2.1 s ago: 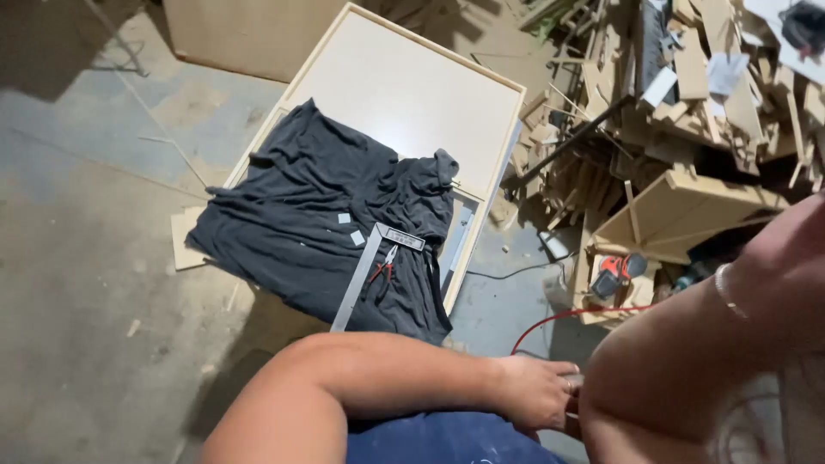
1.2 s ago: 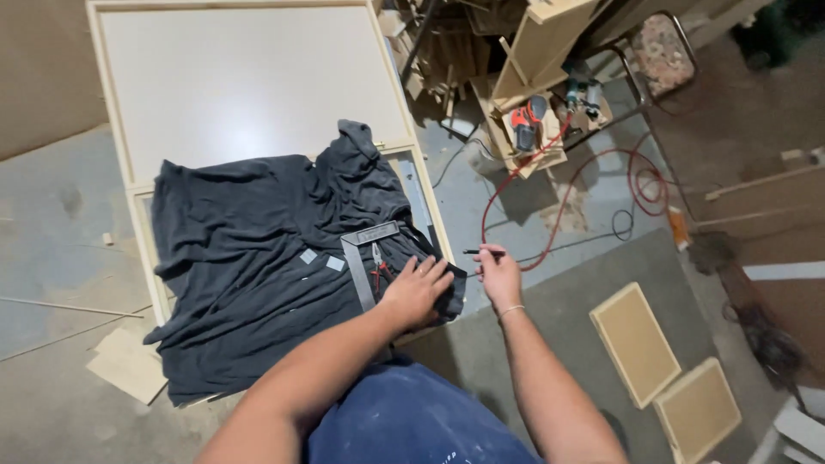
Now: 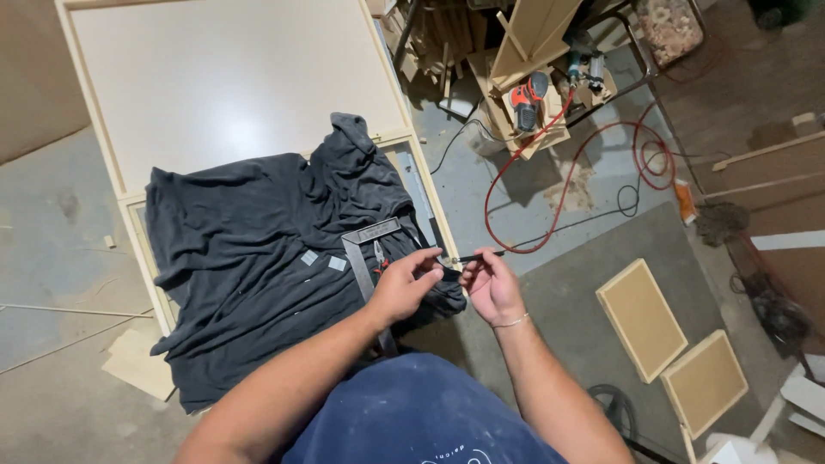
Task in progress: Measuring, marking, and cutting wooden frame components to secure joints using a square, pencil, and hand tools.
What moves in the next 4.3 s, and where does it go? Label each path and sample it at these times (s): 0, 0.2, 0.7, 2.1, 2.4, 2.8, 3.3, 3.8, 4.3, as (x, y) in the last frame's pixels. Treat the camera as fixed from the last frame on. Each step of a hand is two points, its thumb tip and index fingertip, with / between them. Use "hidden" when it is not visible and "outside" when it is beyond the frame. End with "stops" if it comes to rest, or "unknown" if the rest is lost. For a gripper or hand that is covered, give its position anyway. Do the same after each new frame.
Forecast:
metal try square: (357, 259) (357, 259) (357, 259) (364, 266) (367, 265) (421, 320) (439, 320) (449, 331) (456, 340)
black pencil: (477, 256) (455, 265) (360, 296) (307, 291) stops
left hand: (443, 276)/(442, 255) (430, 275)/(434, 265) (332, 314)/(332, 309) (368, 315)/(373, 313) (354, 374)/(357, 376) (353, 380)/(355, 390) (348, 388)/(345, 390) (360, 394)/(361, 399) (403, 358)/(398, 356)
right hand: (484, 252)/(476, 255) (463, 258)/(454, 262) (363, 284)/(366, 294) (397, 339)/(388, 306) (404, 326)/(402, 295) (426, 342)/(429, 327) (441, 372)/(445, 364) (450, 378)/(454, 371) (459, 383)/(462, 374)

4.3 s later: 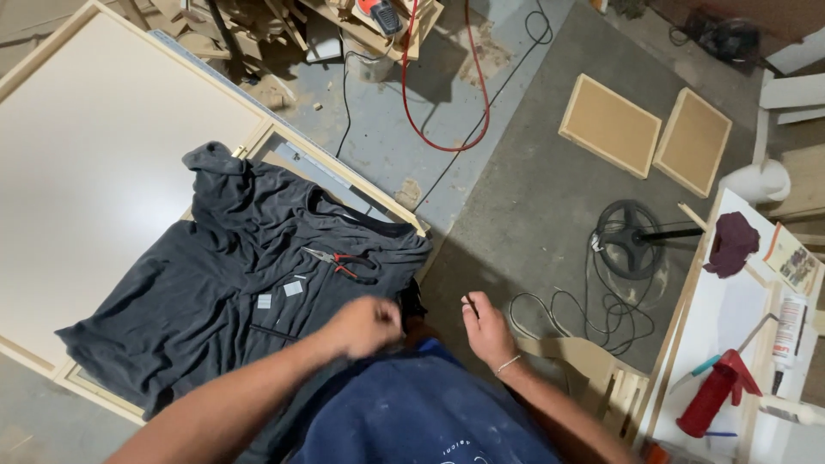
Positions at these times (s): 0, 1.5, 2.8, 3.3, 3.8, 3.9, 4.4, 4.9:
metal try square: (445, 272) (466, 261) (406, 267) (405, 266) (400, 269) (394, 277) (398, 267) (396, 266)
left hand: (399, 327)/(396, 326) (397, 203)/(394, 198) (407, 295)/(397, 263) (406, 306)/(398, 265) (405, 306)/(399, 260) stops
right hand: (467, 308)/(466, 298) (475, 303)/(467, 299) (442, 293)/(432, 273) (439, 291)/(429, 272) (438, 293)/(426, 274) (437, 295)/(424, 277) stops

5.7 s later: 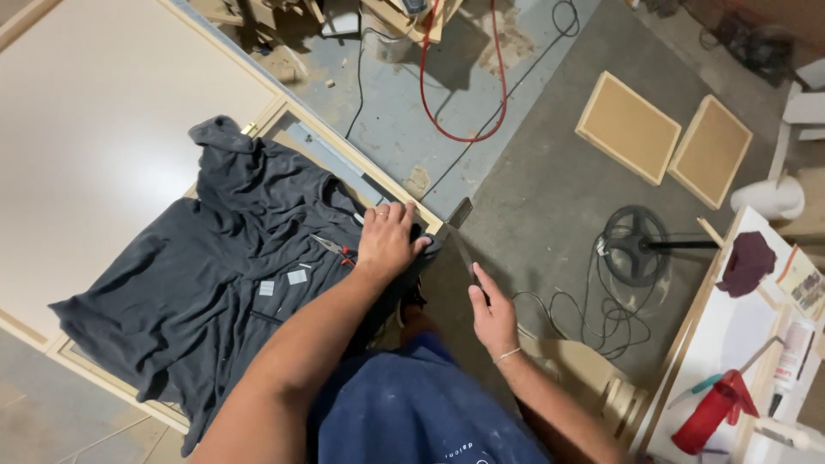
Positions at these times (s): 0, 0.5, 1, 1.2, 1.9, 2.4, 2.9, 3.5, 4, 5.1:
metal try square: (462, 246) (463, 244) (460, 246) (461, 248) (460, 245) (459, 242) (458, 244) (418, 261) (397, 261) (418, 269)
left hand: (427, 245)/(411, 203) (427, 241)/(416, 203) (425, 245)/(414, 206) (427, 242)/(412, 204) (421, 241)/(412, 208) (422, 241)/(412, 208) (414, 242)/(411, 212) (410, 299)/(403, 263) (410, 299)/(404, 257) (384, 331)/(399, 291)
right hand: (475, 288)/(475, 265) (479, 287)/(480, 264) (476, 288)/(475, 266) (476, 288)/(476, 266) (476, 290)/(475, 266) (475, 286)/(475, 264) (474, 287)/(472, 264) (442, 295)/(438, 271) (424, 293)/(421, 269) (456, 311)/(449, 274)

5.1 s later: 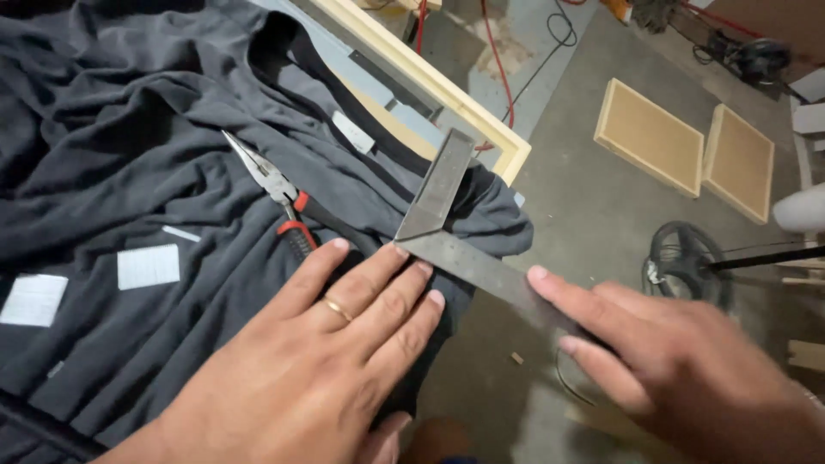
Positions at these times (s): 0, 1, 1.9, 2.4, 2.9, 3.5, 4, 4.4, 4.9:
metal try square: (464, 260) (631, 176) (578, 306) (445, 342) (423, 337) stops
left hand: (402, 423)/(438, 300) (404, 440)/(428, 321) (419, 136)/(430, 102) (421, 127)/(440, 97) (445, 100)/(429, 88) (419, 86)/(421, 93) (431, 106)/(438, 100) (434, 105)/(434, 105) (423, 107)/(431, 103)
right hand: (571, 352)/(541, 263) (646, 283)/(637, 217) (542, 373)/(527, 373) (436, 391)/(425, 411) (417, 406)/(423, 385) (421, 390)/(422, 368) (420, 397)/(429, 366) (418, 405)/(418, 382) (418, 398)/(421, 367)

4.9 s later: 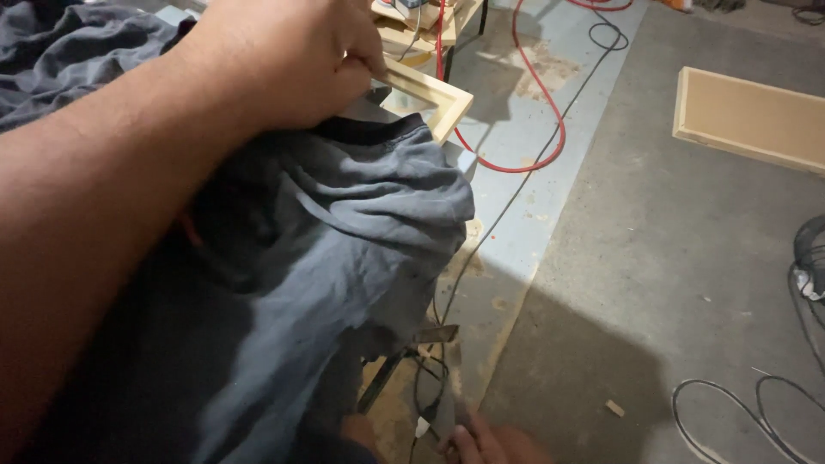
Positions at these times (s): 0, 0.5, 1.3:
left hand: (350, 71)/(368, 72) (363, 72)/(345, 70) (359, 58)/(343, 72)
right hand: (454, 439)/(462, 403) (450, 460)/(453, 404) (453, 459)/(462, 407)

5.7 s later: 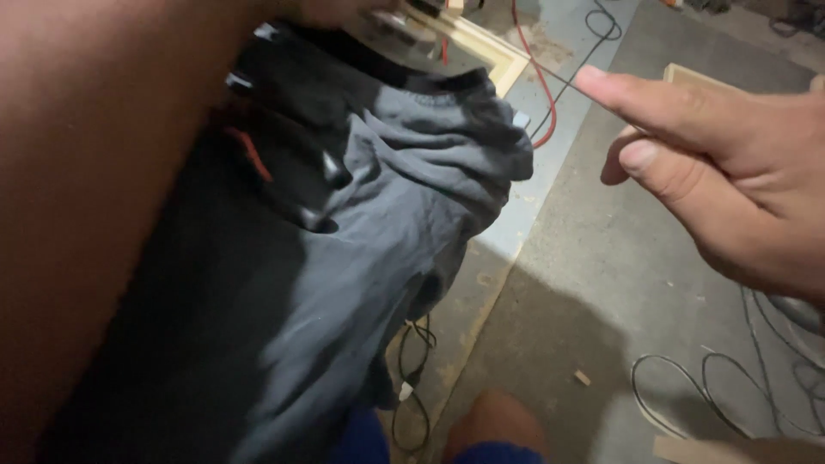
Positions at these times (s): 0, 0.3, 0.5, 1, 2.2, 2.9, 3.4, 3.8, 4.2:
metal try square: (541, 68) outside (629, 28) (603, 136) (647, 180) (616, 179) (627, 181) (659, 184) (692, 204)
dark gray T-shirt: (271, 226) (271, 226) (271, 226) (271, 226) (186, 241) (120, 142) (182, 201) stops
right hand: (637, 144)/(590, 76) (682, 173)/(675, 78) (664, 221)/(667, 138) (620, 274)/(601, 206) (629, 285)/(609, 268) (608, 291)/(591, 244) (616, 295)/(618, 250) (640, 299)/(611, 268) (664, 311)/(635, 296)

